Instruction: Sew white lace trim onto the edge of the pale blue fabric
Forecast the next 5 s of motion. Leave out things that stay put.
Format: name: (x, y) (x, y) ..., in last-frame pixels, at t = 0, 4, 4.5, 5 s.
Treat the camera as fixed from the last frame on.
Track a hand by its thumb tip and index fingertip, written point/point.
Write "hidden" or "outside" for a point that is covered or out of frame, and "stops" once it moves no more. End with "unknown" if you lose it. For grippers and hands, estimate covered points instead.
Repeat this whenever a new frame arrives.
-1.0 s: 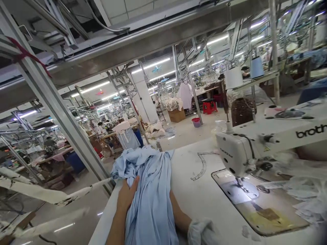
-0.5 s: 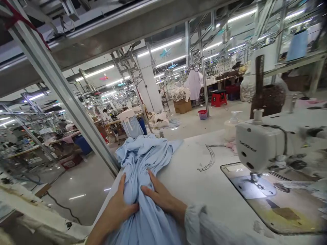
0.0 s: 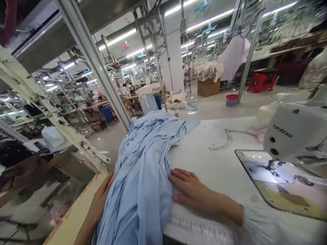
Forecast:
pile of pale blue fabric: (141, 174) (147, 221) stops
left hand: (115, 175)/(115, 170) outside unknown

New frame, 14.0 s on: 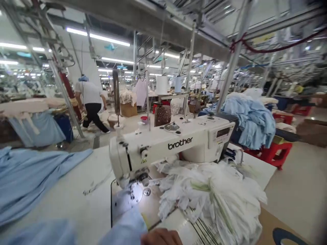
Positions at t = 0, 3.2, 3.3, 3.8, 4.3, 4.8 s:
pale blue fabric piece: hidden outside (131, 241) (131, 240) (130, 239) outside

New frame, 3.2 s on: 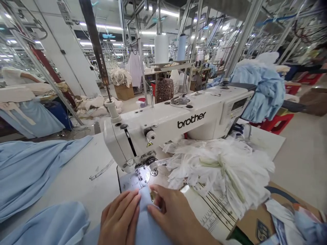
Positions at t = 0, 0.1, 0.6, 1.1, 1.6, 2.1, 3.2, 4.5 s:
pale blue fabric piece: (141, 225) (145, 216) (144, 214) (144, 213) (141, 236) (142, 242) (141, 235) (143, 226)
right hand: (152, 209)/(147, 193) (155, 207)/(148, 192) (188, 84)/(182, 97) (183, 84)/(187, 103) (167, 206)/(170, 206) (155, 211)/(153, 200) (155, 209)/(150, 204) (155, 207)/(147, 191)

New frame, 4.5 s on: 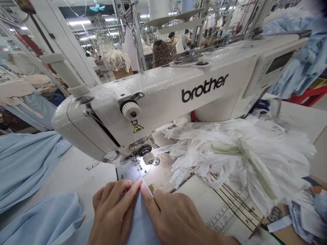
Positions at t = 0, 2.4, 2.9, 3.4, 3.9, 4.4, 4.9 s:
pale blue fabric piece: (141, 225) hidden hidden (140, 206) (144, 233) (140, 221) (143, 206)
white lace strip: hidden (208, 138) (246, 126) hidden outside (162, 206) (175, 192)
right hand: (155, 202)/(145, 184) (213, 131)/(214, 133) (264, 91)/(249, 109) unknown

